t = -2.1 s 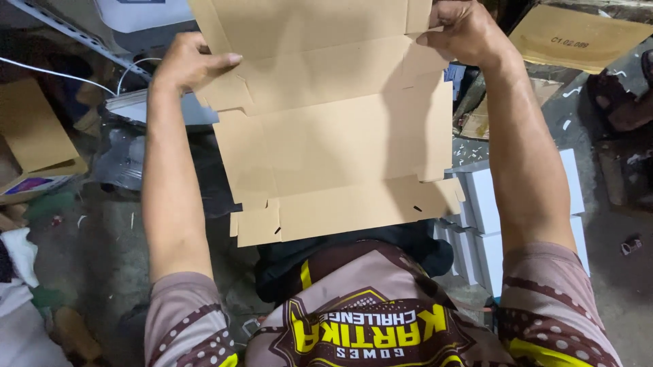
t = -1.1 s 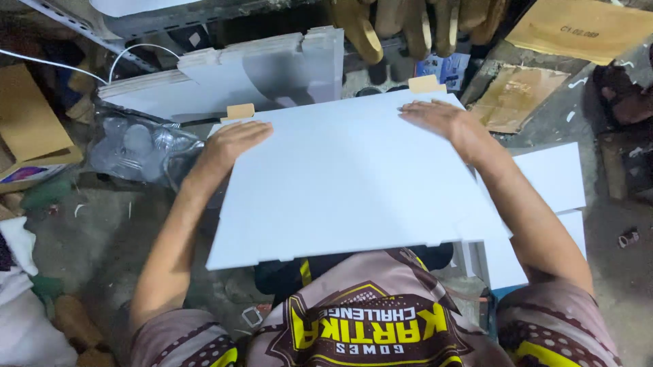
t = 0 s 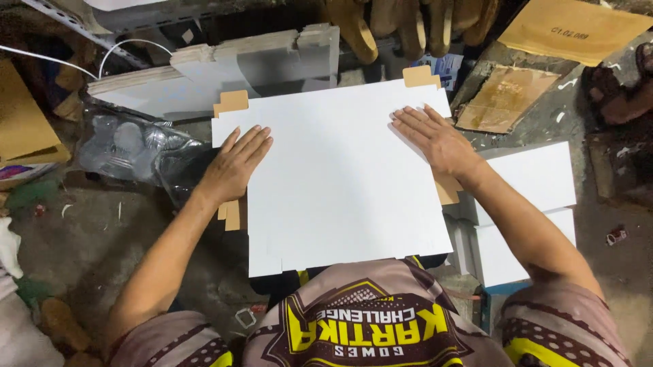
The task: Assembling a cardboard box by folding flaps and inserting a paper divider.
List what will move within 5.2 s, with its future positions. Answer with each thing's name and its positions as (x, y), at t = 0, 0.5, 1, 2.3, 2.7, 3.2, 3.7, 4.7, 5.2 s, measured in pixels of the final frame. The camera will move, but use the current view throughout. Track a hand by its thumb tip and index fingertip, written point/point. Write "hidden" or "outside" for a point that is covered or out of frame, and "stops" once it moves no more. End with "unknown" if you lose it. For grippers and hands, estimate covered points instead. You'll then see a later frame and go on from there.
brown and white die-cut cardboard box blank: (339, 168) (340, 170) (339, 147) (336, 134) (336, 135) (330, 128) (331, 91) (328, 87) (329, 99)
left hand: (252, 160)/(272, 142) (259, 177)/(273, 159) (262, 154)/(265, 145) (270, 127)/(250, 104) (272, 123)/(251, 102) (245, 103)/(199, 73) (234, 64)/(234, 63) (234, 55)/(229, 58) (234, 62)/(227, 68)
right hand: (410, 150)/(393, 124) (410, 164)/(394, 137) (404, 130)/(404, 121) (289, 187)/(291, 145) (385, 145)/(395, 113) (420, 85)/(428, 74) (423, 19)/(424, 11) (411, 60)/(433, 66) (423, 84)/(421, 74)

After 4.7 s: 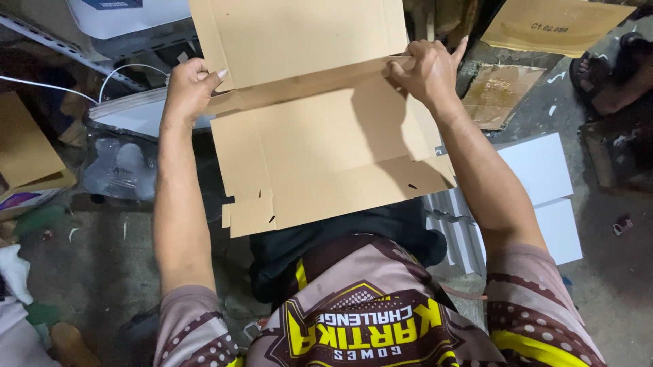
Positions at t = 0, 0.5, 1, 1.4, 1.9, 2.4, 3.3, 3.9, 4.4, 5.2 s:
left hand: (224, 72)/(220, 76) (225, 79)/(218, 85) (225, 80)/(218, 87) (226, 80)/(222, 85) (225, 80)/(222, 83) (226, 80)/(221, 84) (239, 107)/(216, 99) (235, 103)/(219, 104) (221, 88)/(187, 101) (241, 115)/(238, 113)
right hand: (394, 66)/(416, 70) (407, 88)/(404, 78) (402, 88)/(400, 86) (402, 85)/(401, 82) (404, 87)/(419, 89) (398, 85)/(401, 64) (386, 76)/(391, 73) (389, 75)/(389, 69) (389, 77)/(389, 71) (392, 79)/(393, 76)

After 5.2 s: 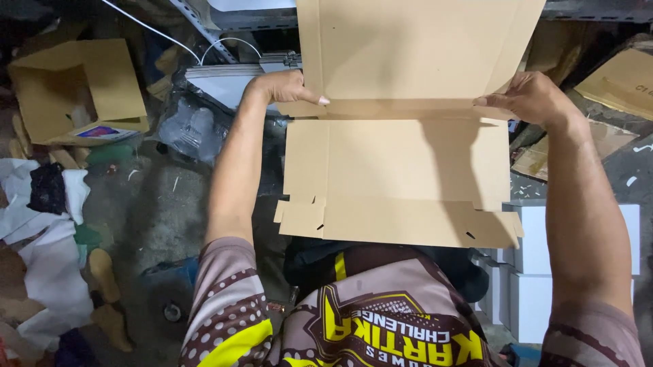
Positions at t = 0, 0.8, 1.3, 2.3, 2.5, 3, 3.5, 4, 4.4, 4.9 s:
left hand: (327, 104)/(322, 102) (308, 88)/(310, 96) (303, 68)/(314, 77) (301, 90)/(300, 89) (304, 80)/(312, 79) (323, 76)/(322, 81) (312, 75)/(309, 71) (305, 79)/(308, 71) (310, 78)/(312, 70) (316, 77)/(319, 69)
right hand: (481, 104)/(482, 101) (480, 104)/(484, 105) (481, 105)/(482, 102) (482, 103)/(483, 102) (482, 103)/(487, 105) (495, 115)/(496, 109) (486, 123)/(482, 125) (465, 123)/(475, 100) (447, 113)/(459, 118) (471, 111)/(470, 111)

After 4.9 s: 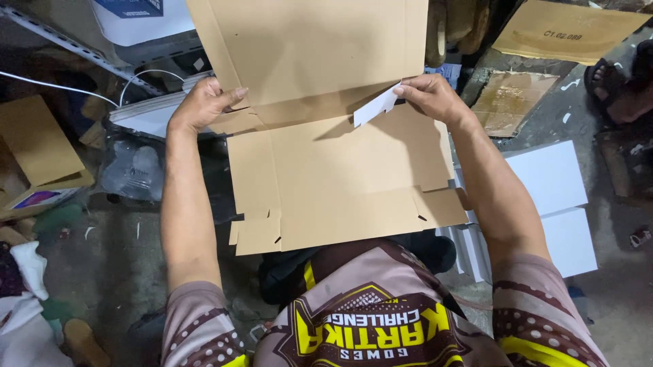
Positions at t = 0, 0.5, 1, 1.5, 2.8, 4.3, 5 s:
left hand: (242, 93)/(244, 85) (230, 95)/(232, 87) (236, 95)/(237, 88) (239, 97)/(240, 91) (231, 124)/(223, 128) (231, 145)/(200, 139) (243, 140)/(180, 112)
right hand: (396, 94)/(395, 95) (388, 106)/(390, 99) (391, 107)/(394, 101) (366, 131)/(406, 79) (406, 72)/(416, 78) (410, 71)/(412, 72) (409, 72)/(421, 79)

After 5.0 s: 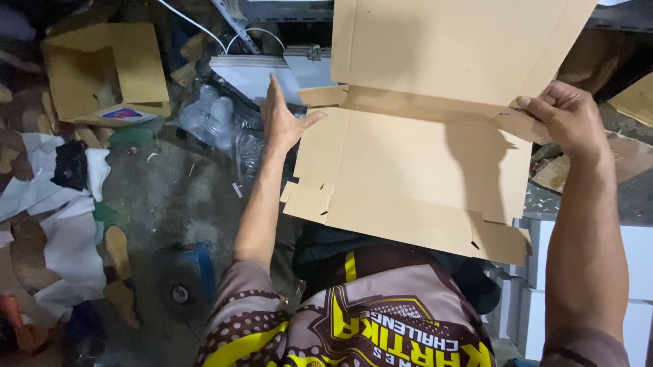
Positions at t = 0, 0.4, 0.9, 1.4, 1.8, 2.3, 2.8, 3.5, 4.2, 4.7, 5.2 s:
left hand: (327, 117)/(280, 73) (339, 96)/(320, 86) (348, 99)/(345, 92) (354, 106)/(354, 106) (353, 105)/(351, 106) (273, 65)/(298, 83) (340, 114)/(340, 117) (338, 120)/(345, 122) (322, 92)/(329, 88) (342, 118)/(344, 115) (352, 115)/(353, 108)
right hand: (521, 98)/(533, 109) (522, 97)/(536, 109) (523, 99)/(528, 104) (522, 99)/(529, 106) (520, 97)/(533, 109) (523, 97)/(543, 114) (519, 98)/(539, 114) (518, 98)/(543, 117) (516, 97)/(539, 114) (519, 97)/(531, 110) (516, 99)/(533, 113)

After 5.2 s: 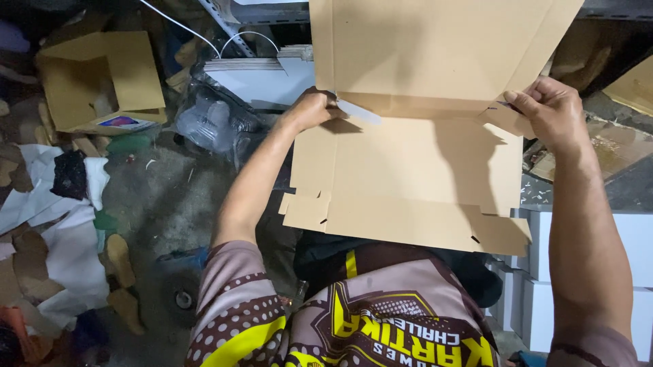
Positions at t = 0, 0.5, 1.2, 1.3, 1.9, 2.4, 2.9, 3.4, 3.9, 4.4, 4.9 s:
left hand: (345, 115)/(346, 108) (344, 104)/(337, 110) (343, 87)/(344, 93) (343, 92)/(343, 102) (346, 88)/(327, 111) (334, 104)/(335, 96) (320, 107)/(325, 96) (335, 38)/(339, 25) (337, 27)/(341, 7) (330, 29)/(329, 7) (332, 32)/(331, 10)
right hand: (507, 93)/(524, 107) (504, 92)/(522, 106) (508, 91)/(519, 101) (509, 92)/(524, 104) (507, 94)/(522, 107) (511, 96)/(515, 99) (515, 101)/(523, 103) (528, 74)/(542, 76) (533, 56)/(546, 70) (526, 67)/(546, 46) (527, 73)/(538, 43)

